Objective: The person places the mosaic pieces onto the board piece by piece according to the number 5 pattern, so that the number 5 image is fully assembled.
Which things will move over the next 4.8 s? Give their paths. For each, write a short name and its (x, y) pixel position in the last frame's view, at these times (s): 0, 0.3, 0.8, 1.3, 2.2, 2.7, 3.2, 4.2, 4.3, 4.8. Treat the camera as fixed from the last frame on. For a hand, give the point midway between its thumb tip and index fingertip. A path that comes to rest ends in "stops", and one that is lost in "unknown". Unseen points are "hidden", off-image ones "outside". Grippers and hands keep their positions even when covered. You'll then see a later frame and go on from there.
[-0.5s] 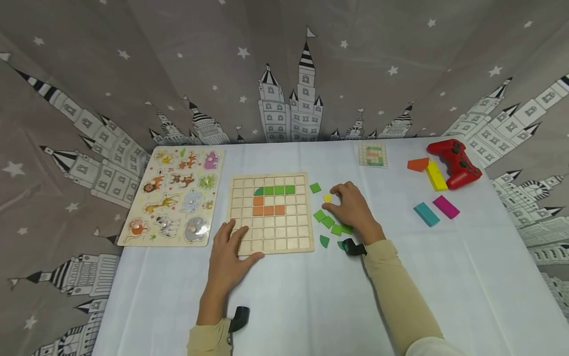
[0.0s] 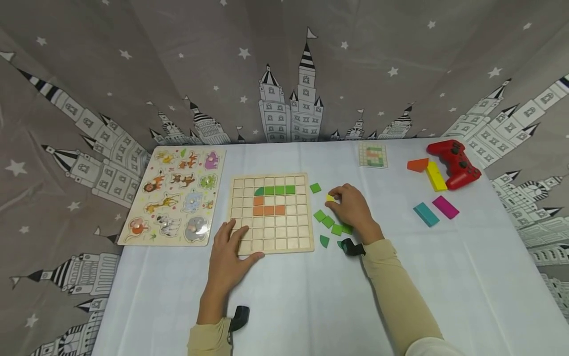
yellow quarter-circle mosaic tile: (331, 198) (326, 198) (292, 208) stops
light green square mosaic tile: (347, 229) (347, 229) (347, 229) (347, 229) (347, 229) (347, 229) (349, 226) (291, 218) stops
right hand: (317, 199) (312, 199) (279, 209) (277, 209) (294, 207) (342, 227) (340, 228) (283, 219) stops

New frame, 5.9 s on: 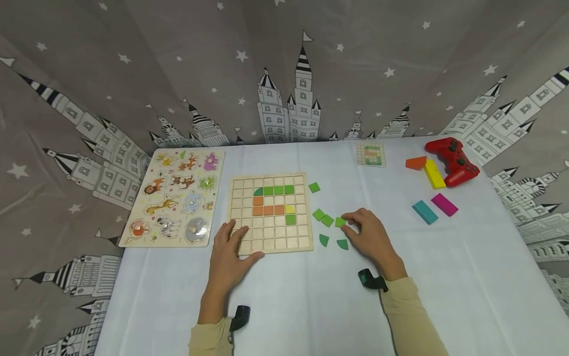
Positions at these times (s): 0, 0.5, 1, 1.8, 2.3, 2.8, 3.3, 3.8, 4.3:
light green square mosaic tile: (340, 222) (340, 221) (298, 229) (291, 231) stops
dark green quarter-circle mosaic tile: (342, 243) (342, 243) (342, 243) (342, 243) (342, 243) (342, 243) (343, 237) (336, 232) (294, 242)
right hand: (330, 224) (329, 223) (290, 230) (282, 231) (285, 231) (331, 242) (332, 238) (323, 234) (285, 242)

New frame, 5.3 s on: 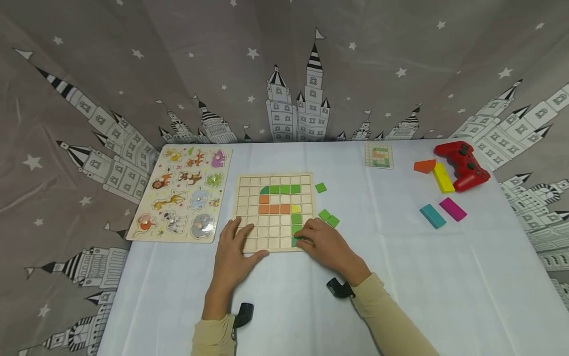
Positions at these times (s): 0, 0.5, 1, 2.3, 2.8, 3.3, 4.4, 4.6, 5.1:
light green square mosaic tile: (333, 222) (333, 222) (336, 219) (286, 242) stops
light green square mosaic tile: (325, 215) (325, 215) (325, 215) (325, 215) (325, 215) (325, 215) (310, 222) (293, 230) (274, 241)
right hand: (286, 240) (322, 222) (326, 221) (276, 243) (279, 239) (316, 217) (301, 223) (285, 232) (266, 242)

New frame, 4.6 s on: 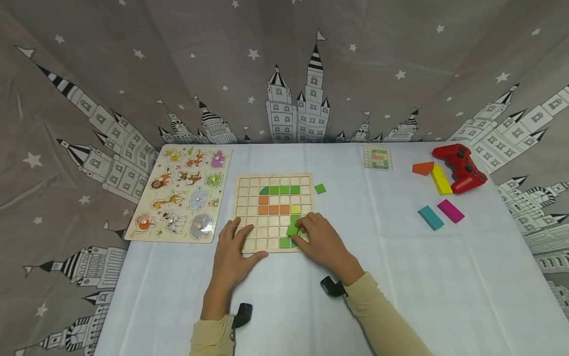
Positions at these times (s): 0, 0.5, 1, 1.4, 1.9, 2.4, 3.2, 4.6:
light green square mosaic tile: (293, 230) (273, 242) stops
dark green quarter-circle mosaic tile: (329, 241) (329, 241) (329, 241) (329, 241) (329, 241) (329, 241) (326, 237) (262, 242)
right hand: (284, 232) (265, 242) (265, 243) (264, 244) (264, 244) (308, 239) (315, 239) (255, 243)

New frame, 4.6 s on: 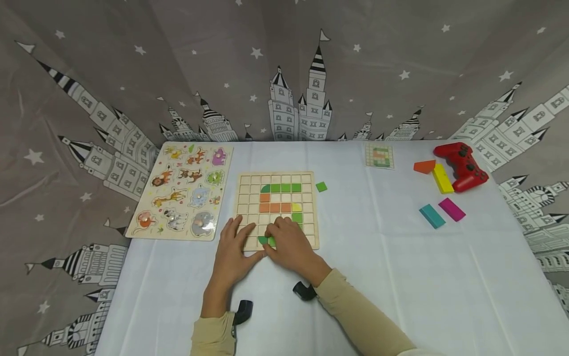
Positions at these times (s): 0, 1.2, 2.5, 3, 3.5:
light green square mosaic tile: (322, 186) (322, 186) (293, 212) (265, 229) (263, 230)
right hand: (256, 241) (315, 184) (286, 211) (258, 229) (255, 229)

